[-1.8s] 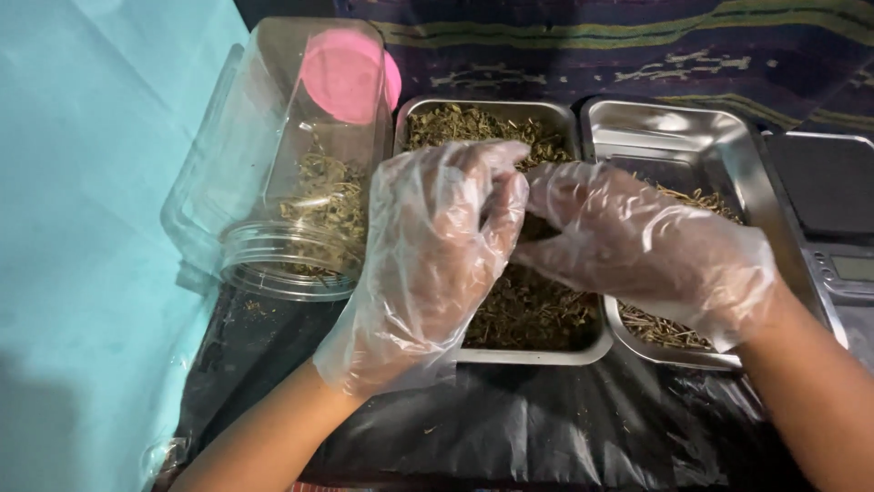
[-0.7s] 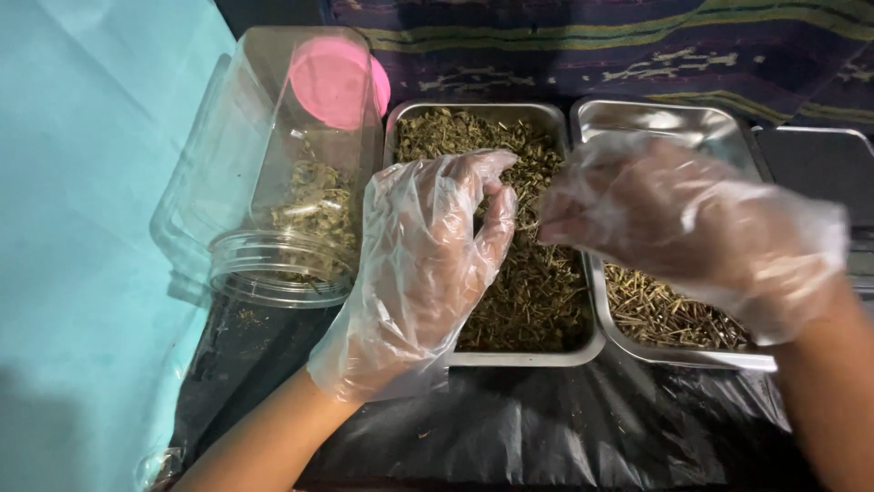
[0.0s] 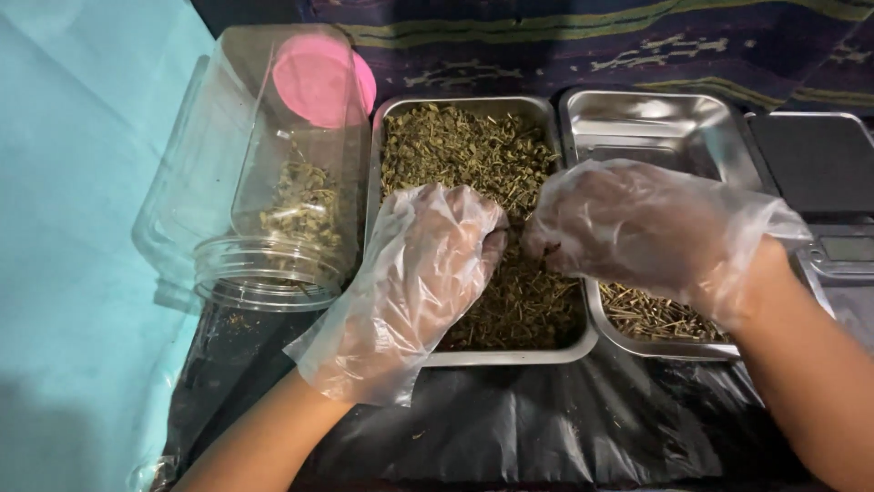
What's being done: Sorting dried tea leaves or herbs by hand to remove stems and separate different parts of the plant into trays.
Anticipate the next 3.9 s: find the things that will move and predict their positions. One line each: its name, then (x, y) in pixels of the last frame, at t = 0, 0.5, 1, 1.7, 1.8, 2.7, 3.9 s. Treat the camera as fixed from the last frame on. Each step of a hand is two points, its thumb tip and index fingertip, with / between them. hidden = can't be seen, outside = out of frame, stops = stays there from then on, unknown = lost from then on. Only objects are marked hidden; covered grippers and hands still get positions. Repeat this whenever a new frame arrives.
left hand: (492, 230)/(486, 206) (494, 232)/(490, 208) (493, 233)/(480, 233) (481, 242)/(481, 242) (488, 239)/(484, 218) (473, 201)/(487, 189) (476, 200)/(491, 185)
right hand: (557, 275)/(538, 205) (568, 262)/(557, 189) (634, 228)/(567, 247) (586, 230)/(565, 232) (554, 264)/(537, 216) (683, 234)/(625, 215) (654, 142)/(547, 195)

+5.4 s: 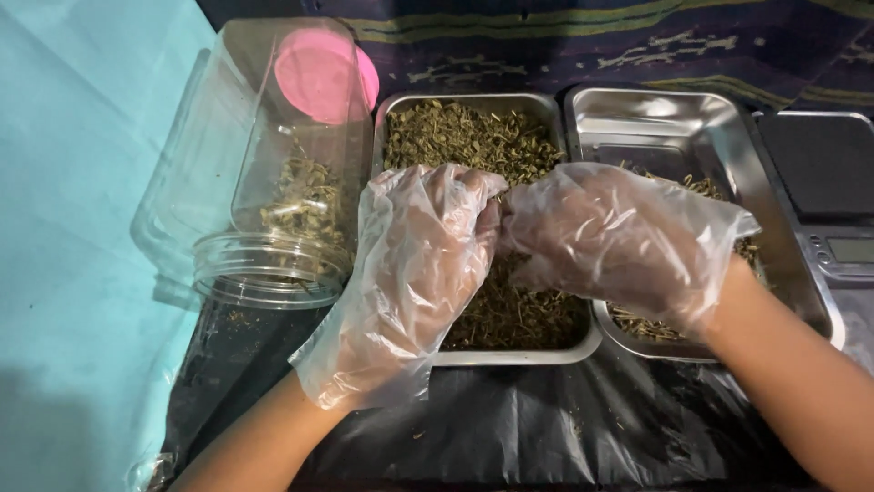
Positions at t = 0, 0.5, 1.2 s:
right hand: (521, 270)/(515, 255) (612, 220)/(516, 232) (562, 171)/(530, 180)

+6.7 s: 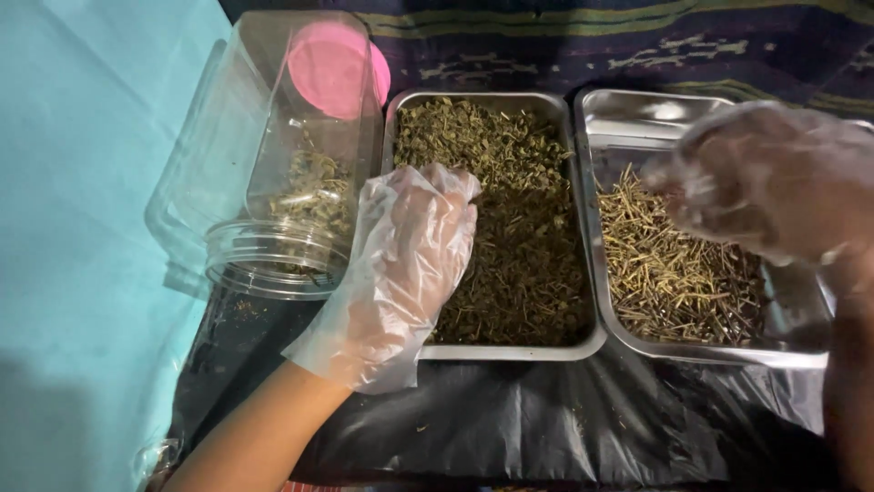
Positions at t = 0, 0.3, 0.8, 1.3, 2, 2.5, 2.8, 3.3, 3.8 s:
left hand: (434, 211)/(454, 188) (451, 200)/(468, 168) (455, 199)/(454, 170) (459, 192)/(465, 183) (514, 244)/(502, 217) (477, 232)/(493, 209) (495, 217)/(502, 208) (526, 249)/(511, 235) (370, 335)/(395, 294)
right hand: (670, 207)/(655, 203) (528, 316)/(465, 242) (511, 245)/(471, 209) (714, 144)/(593, 149) (607, 154)/(616, 169) (754, 119)/(597, 179) (695, 132)/(589, 189) (749, 141)/(598, 159) (674, 144)/(620, 141)

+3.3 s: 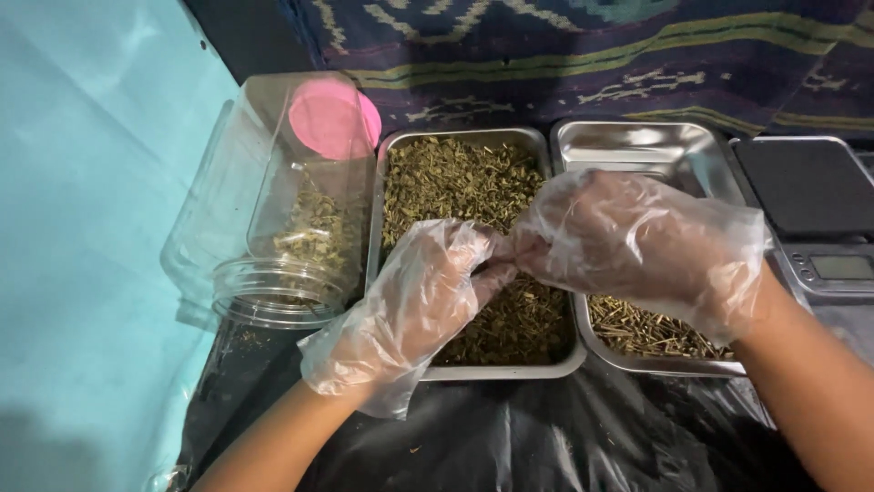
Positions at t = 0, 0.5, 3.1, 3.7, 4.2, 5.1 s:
left hand: (507, 270)/(492, 258) (354, 354)/(377, 316) (493, 233)/(512, 214) (492, 233)/(513, 217) (506, 242)/(514, 228) (527, 295)/(530, 274)
right hand: (701, 163)/(568, 185) (638, 168)/(585, 168) (579, 303)/(564, 206) (603, 226)/(591, 200) (576, 196)/(578, 195) (570, 203)/(536, 214)

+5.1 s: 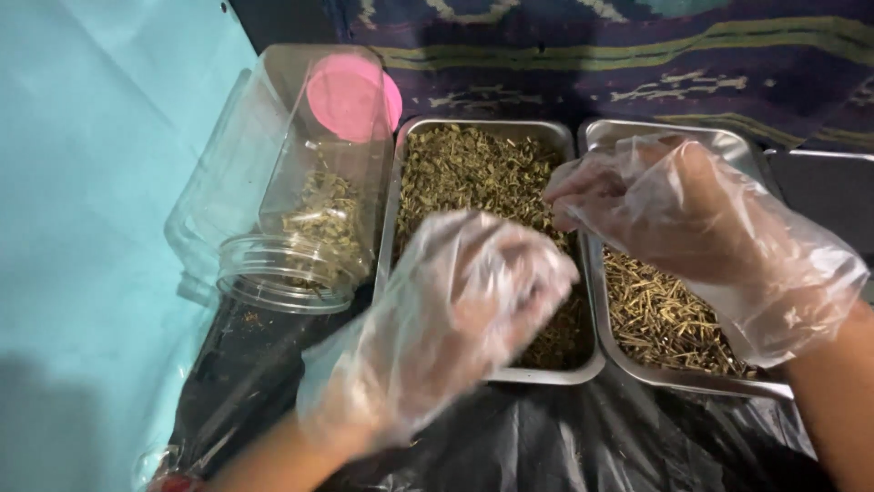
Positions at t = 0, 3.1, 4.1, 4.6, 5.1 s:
left hand: (550, 287)/(552, 266) (485, 204)/(513, 186) (454, 185)/(477, 165) (456, 191)/(481, 167) (483, 209)/(495, 185)
right hand: (597, 195)/(558, 206) (497, 314)/(523, 277) (525, 238)/(535, 220) (543, 249)/(520, 239) (526, 261)/(501, 238)

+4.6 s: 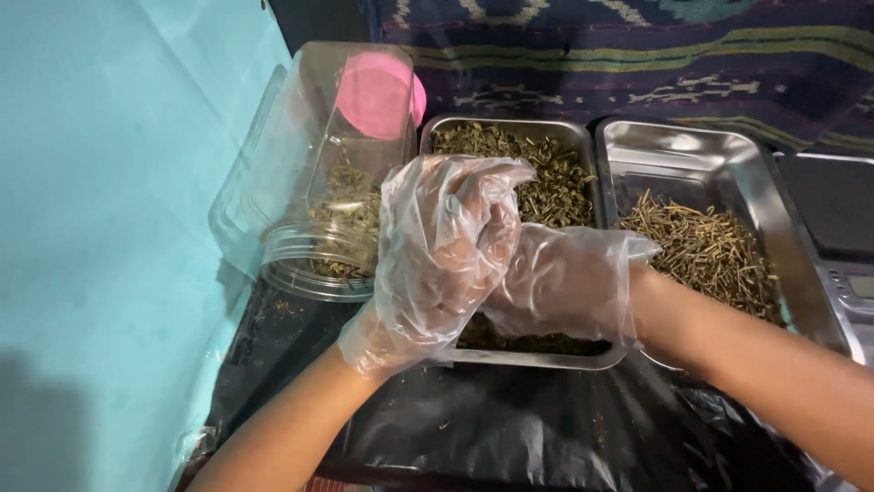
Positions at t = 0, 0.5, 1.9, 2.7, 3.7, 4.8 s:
left hand: (490, 193)/(519, 170) (509, 211)/(522, 188) (499, 170)/(514, 157) (497, 176)/(514, 159) (538, 266)/(541, 254) (420, 336)/(415, 311)
right hand: (559, 251)/(536, 241) (549, 262)/(523, 239) (550, 292)/(513, 267) (483, 296)/(468, 280) (544, 288)/(542, 243) (620, 261)/(593, 248)

